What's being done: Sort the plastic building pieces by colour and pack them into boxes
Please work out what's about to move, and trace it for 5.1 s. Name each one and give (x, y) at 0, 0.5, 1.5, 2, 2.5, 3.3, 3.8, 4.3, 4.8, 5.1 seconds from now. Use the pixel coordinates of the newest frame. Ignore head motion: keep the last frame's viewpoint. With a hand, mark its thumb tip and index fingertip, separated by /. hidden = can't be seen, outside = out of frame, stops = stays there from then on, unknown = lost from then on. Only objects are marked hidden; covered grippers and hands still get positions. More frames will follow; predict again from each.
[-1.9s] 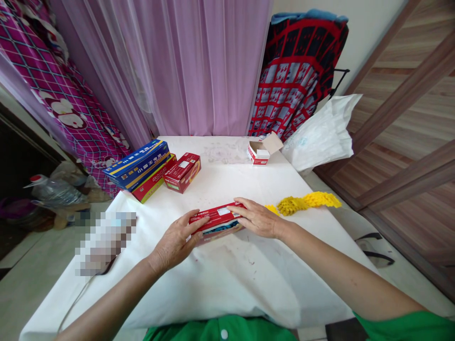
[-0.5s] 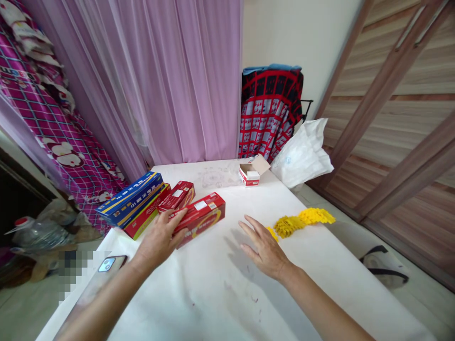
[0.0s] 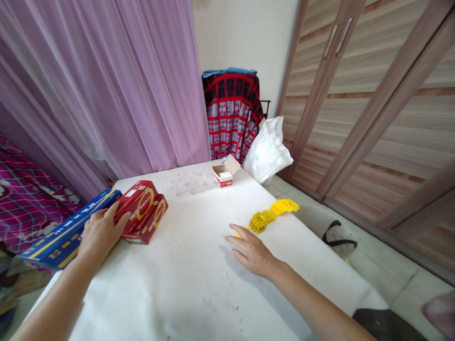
open red and white cardboard box: (223, 175) (224, 174) (213, 190) (207, 232) (209, 232) (209, 233) (203, 241) (192, 231) (191, 228) (191, 228)
left hand: (130, 210)/(120, 202) (183, 233)/(184, 219) (183, 233)/(183, 221) (182, 241)/(175, 228) (189, 234)/(185, 225) (186, 243)/(182, 231) (193, 267)/(194, 261) (185, 265)/(186, 249) (198, 263)/(200, 247) (192, 259)/(197, 251)
right hand: (235, 248)/(226, 239) (234, 185)/(228, 179) (219, 204)/(220, 204) (232, 235)/(221, 237) (223, 229)/(226, 220) (231, 225)/(229, 229) (223, 221)/(222, 227) (246, 236)/(240, 234) (262, 255)/(257, 254) (262, 251)/(257, 244)

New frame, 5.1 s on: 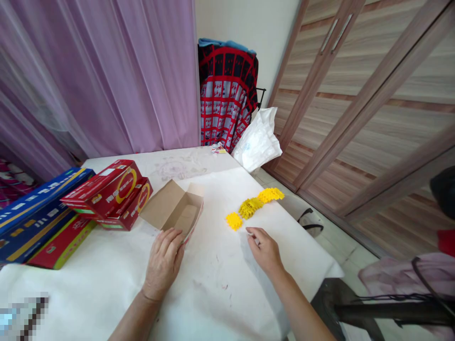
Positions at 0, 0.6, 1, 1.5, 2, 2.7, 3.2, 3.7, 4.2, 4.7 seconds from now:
stack of dark yellow plastic frame pieces: (247, 209) (247, 209) (247, 209) (247, 207) (247, 207) (244, 206) (195, 200) (190, 209) stops
right hand: (249, 235)/(244, 229) (234, 227)/(238, 217) (235, 229)/(238, 219) (247, 214)/(250, 205) (242, 213)/(248, 200) (241, 212)/(245, 198) (192, 210)/(194, 190) (191, 207)/(194, 189) (251, 209)/(250, 208) (242, 214)/(245, 210)

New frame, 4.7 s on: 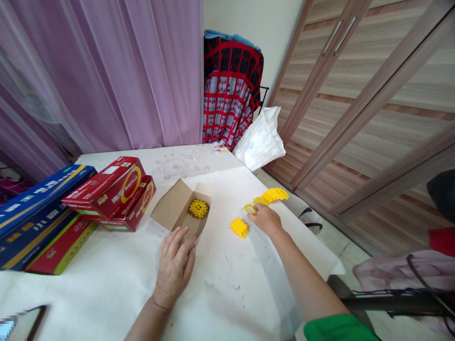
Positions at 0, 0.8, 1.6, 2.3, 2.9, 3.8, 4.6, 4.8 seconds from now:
single dark yellow plastic frame piece: (250, 209) (190, 224) (191, 224) (191, 224) (191, 224) hidden hidden hidden
small stack of mustard yellow plastic tiles: (260, 201) (260, 201) (260, 202) (257, 202) (201, 211) (192, 222) stops
right hand: (248, 213)/(251, 209) (197, 218)/(200, 207) (260, 207)/(264, 202) (256, 207)/(259, 201) (204, 221)/(204, 206) (251, 213)/(249, 216) (273, 192)/(281, 184) (268, 197)/(275, 186)

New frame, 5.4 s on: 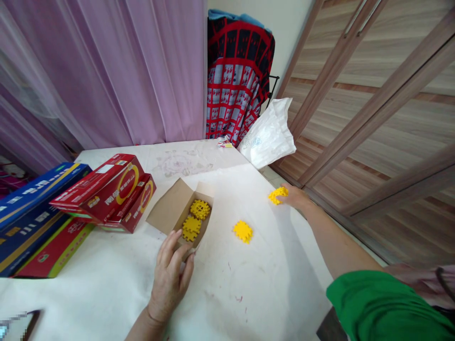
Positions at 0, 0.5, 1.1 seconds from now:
stack of bright yellow plastic tiles: (278, 194) (216, 203) (192, 224)
left hand: (187, 254)/(191, 247) (187, 256)/(186, 249) (187, 254)/(177, 245)
right hand: (277, 197)/(281, 186) (214, 212)/(215, 188) (196, 217)/(197, 201)

